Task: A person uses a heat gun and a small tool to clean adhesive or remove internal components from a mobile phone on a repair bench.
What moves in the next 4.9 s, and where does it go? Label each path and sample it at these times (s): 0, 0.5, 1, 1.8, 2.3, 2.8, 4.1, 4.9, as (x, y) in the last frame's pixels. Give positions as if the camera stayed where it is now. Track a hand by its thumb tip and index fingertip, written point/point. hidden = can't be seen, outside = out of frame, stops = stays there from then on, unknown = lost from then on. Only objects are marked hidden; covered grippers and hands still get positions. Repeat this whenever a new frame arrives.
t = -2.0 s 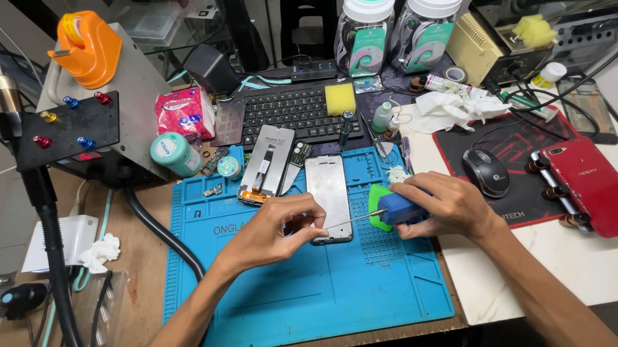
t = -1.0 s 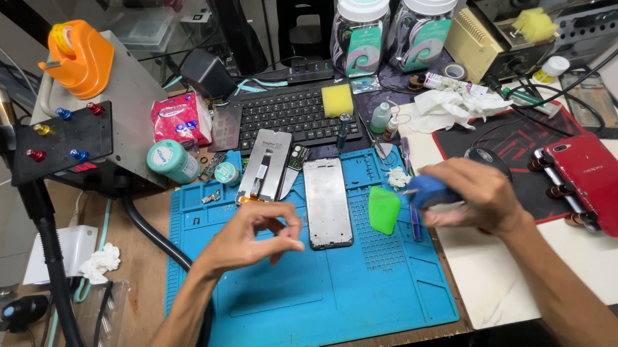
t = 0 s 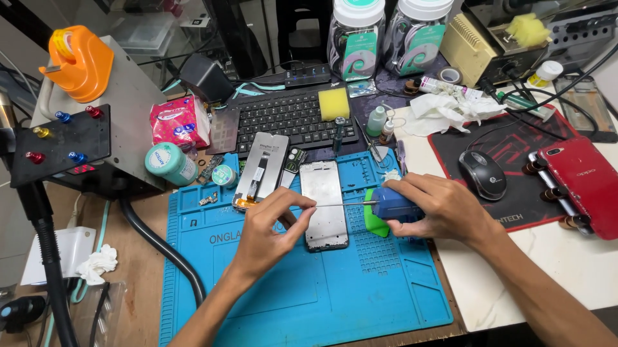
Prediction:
blue electric glue remover tool: (400, 203) (392, 204) (390, 202) (408, 186) (409, 184) (416, 176) (408, 186) (436, 184)
left hand: (311, 209)/(317, 206) (299, 208)/(305, 204) (294, 205)/(299, 203) (286, 191)/(292, 200) (285, 179)/(289, 177) (344, 171)/(346, 170) (292, 175)/(300, 172) (349, 212)/(351, 204)
right hand: (388, 222)/(388, 186) (376, 224)/(380, 188) (375, 221)/(379, 186) (389, 204)/(397, 170) (392, 199)/(400, 167) (396, 192)/(410, 160) (395, 199)/(397, 169) (413, 169)/(438, 149)

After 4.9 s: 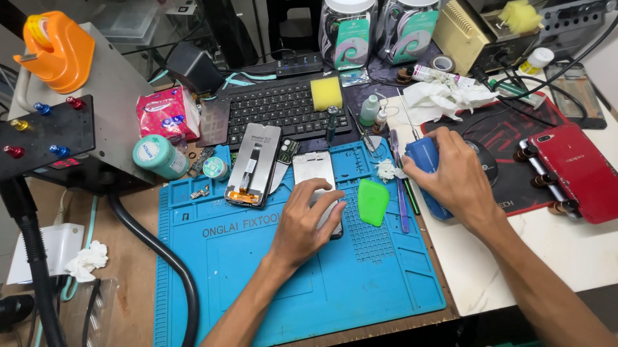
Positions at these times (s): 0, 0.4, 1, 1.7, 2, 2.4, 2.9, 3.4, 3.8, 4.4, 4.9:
phone body with exposed silver plate: (316, 183) (316, 183) (316, 183) (316, 183) (316, 183) (316, 183) (316, 183) (316, 183) (316, 183) (302, 212) (311, 191)
black hot air gun with hose: (12, 177) (12, 177) (12, 177) (12, 177) (12, 177) (12, 177) (12, 177) outside outside (165, 166) (197, 180)
left hand: (342, 203)/(343, 195) (340, 203)/(342, 201) (336, 199)/(337, 198) (307, 182)/(312, 179) (263, 168)/(266, 171) (146, 184)/(167, 192) outside/(47, 201) outside outside (81, 210)/(153, 145) (164, 166)/(160, 171)
right hand: (406, 159)/(429, 139) (406, 162)/(426, 141) (398, 157)/(423, 126) (343, 208)/(344, 201) (282, 229)/(279, 216) (188, 253)/(172, 232) (151, 271)/(147, 253) (194, 257)/(196, 242) (235, 259)/(230, 241) (299, 251)/(288, 208) (326, 232)/(314, 214)

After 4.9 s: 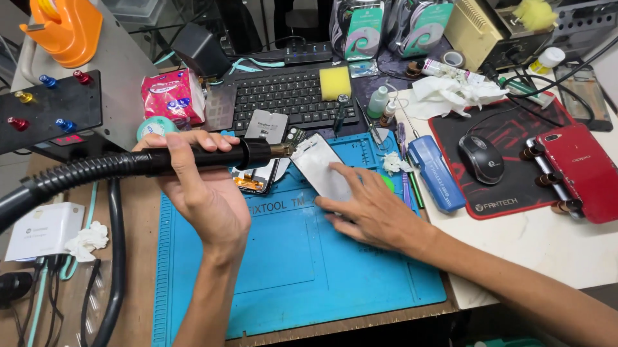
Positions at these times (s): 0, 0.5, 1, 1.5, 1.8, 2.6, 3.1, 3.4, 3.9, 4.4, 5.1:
phone body with exposed silver plate: (324, 173) (334, 176) (336, 170) (337, 171) (338, 169) (325, 185) (326, 186) (324, 186) (325, 186) (326, 185) (329, 184)
black hot air gun with hose: (208, 157) (255, 157) (290, 139) (296, 145) (293, 143) (265, 127) (289, 137) (286, 139) (297, 124) (300, 127) (308, 131)
left hand: (175, 140)/(170, 146) (240, 125)/(252, 161) (295, 100)/(300, 143) (305, 116)/(305, 152) (299, 114)/(300, 149) (260, 92)/(265, 132) (295, 108)/(295, 144) (295, 106)/(294, 145) (310, 90)/(307, 129) (316, 94)/(312, 135) (326, 102)/(322, 140)
right hand: (330, 220)/(319, 202) (356, 207)/(364, 175) (350, 195)/(354, 189) (344, 200)/(346, 195) (344, 197)/(347, 189) (367, 191)/(361, 189) (352, 198)/(350, 195) (341, 203)/(342, 198) (337, 204)/(338, 200) (340, 201)/(342, 201) (341, 197)/(343, 197)

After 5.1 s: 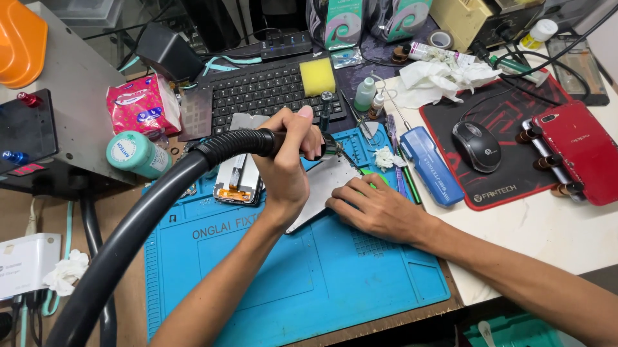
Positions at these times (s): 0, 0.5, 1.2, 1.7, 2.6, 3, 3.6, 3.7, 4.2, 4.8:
black hot air gun with hose: (292, 143) (289, 142) (280, 136) (281, 134) (274, 132) (272, 132) (262, 129) stops
left hand: (309, 109)/(308, 152) (307, 110)/(304, 150) (295, 102)/(293, 144) (295, 98)/(292, 139) (295, 95)/(291, 139) (292, 95)/(287, 140) (281, 89)/(278, 135) (279, 88)/(276, 134) (274, 87)/(272, 132) (282, 89)/(279, 134)

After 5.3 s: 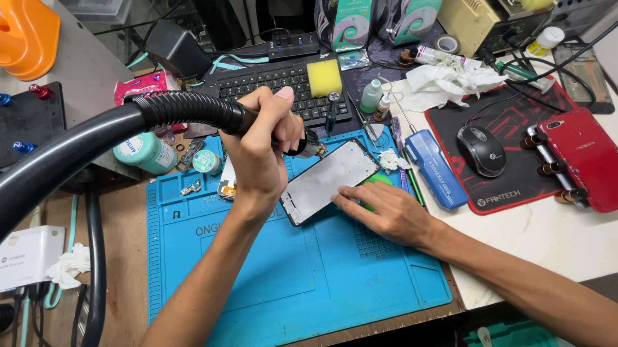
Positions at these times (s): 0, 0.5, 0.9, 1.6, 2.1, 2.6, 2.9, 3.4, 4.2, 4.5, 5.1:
black hot air gun with hose: (267, 128) (270, 129) (280, 132) (300, 138) (300, 139) (258, 121) (258, 122) (263, 123) (301, 140) (309, 141) (304, 139)
left hand: (291, 92)/(285, 139) (293, 94)/(286, 141) (303, 97)/(293, 141) (336, 113)/(319, 161) (332, 112)/(317, 158) (273, 85)/(265, 126) (271, 86)/(262, 123) (278, 87)/(272, 127) (339, 119)/(312, 163) (345, 123)/(316, 166) (339, 116)/(315, 162)

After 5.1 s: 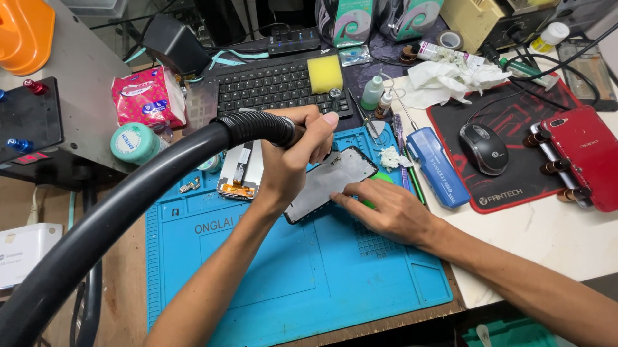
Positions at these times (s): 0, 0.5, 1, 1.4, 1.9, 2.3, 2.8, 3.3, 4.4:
black hot air gun with hose: (303, 136) (305, 135) (302, 137) (302, 138) (300, 136) (299, 134) (291, 129) (296, 129) (301, 135)
left hand: (339, 113)/(314, 159) (339, 114)/(316, 159) (333, 112)/(315, 157) (330, 112)/(315, 155) (335, 111)/(315, 157) (336, 110)/(313, 156) (329, 105)/(305, 152) (332, 109)/(307, 152) (341, 115)/(313, 159)

